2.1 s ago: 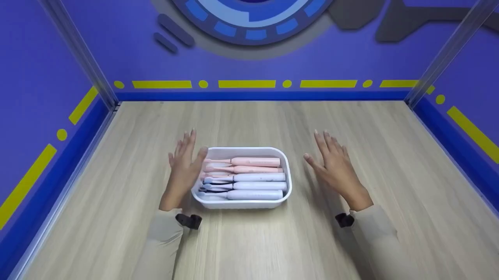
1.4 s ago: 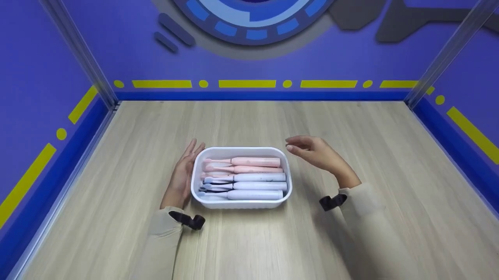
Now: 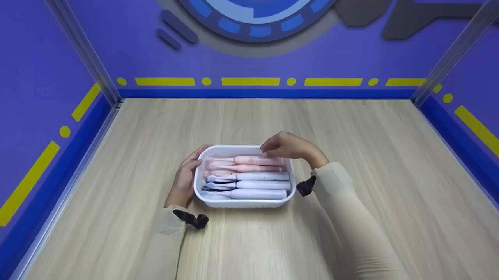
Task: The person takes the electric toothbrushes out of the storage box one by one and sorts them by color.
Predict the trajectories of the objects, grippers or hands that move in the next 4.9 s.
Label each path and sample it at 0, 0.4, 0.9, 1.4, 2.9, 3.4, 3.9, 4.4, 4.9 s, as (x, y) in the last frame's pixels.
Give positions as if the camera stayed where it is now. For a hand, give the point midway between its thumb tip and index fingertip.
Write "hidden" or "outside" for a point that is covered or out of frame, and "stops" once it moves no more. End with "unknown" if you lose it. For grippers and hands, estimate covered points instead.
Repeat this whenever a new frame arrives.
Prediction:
pink electric toothbrush: (246, 159) (246, 159) (246, 160) (246, 159) (247, 159) (247, 156) (246, 153) (246, 146) (251, 136)
right hand: (266, 156) (265, 158) (266, 160) (272, 165) (267, 164) (266, 162) (267, 160) (267, 156) (270, 149)

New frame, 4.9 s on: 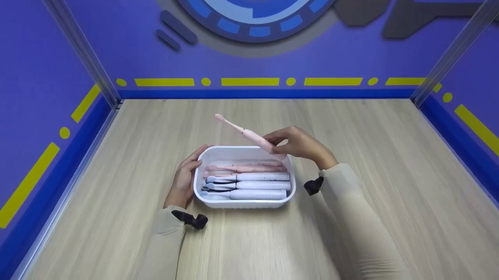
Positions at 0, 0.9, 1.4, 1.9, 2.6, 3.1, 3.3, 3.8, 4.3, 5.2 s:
pink electric toothbrush: (251, 136) (277, 117) (285, 115) (293, 113) (297, 115) (304, 114) (305, 115) (308, 118) (309, 122) (310, 124)
right hand: (270, 149) (290, 136) (295, 133) (300, 132) (302, 134) (306, 133) (307, 134) (308, 135) (309, 138) (310, 141)

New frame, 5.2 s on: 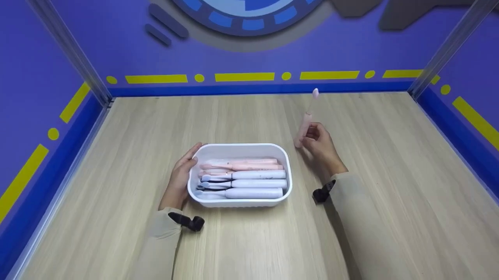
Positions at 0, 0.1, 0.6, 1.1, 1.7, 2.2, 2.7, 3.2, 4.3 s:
right hand: (307, 137) (307, 137) (306, 137) (307, 137) (310, 134) (310, 141) (304, 146) (291, 147) (257, 152)

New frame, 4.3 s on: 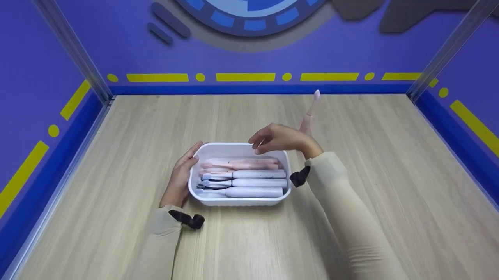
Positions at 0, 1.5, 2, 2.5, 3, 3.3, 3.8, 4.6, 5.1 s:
right hand: (257, 152) (240, 165) (239, 168) (240, 169) (243, 171) (243, 171) (244, 169) stops

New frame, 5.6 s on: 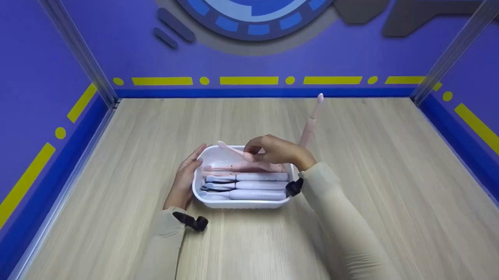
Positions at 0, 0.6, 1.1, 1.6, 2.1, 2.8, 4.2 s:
pink electric toothbrush: (249, 157) (256, 146) (265, 139) (282, 128) (302, 123) (323, 122) (322, 125)
right hand: (252, 160) (258, 148) (266, 140) (287, 130) (307, 126) (327, 125) (324, 127)

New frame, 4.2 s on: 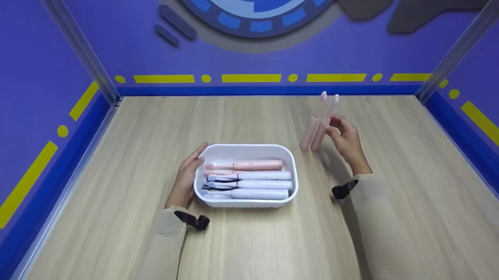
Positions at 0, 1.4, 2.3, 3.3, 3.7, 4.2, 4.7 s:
right hand: (328, 126) (328, 125) (331, 124) (345, 116) (320, 125) (287, 142) (267, 158)

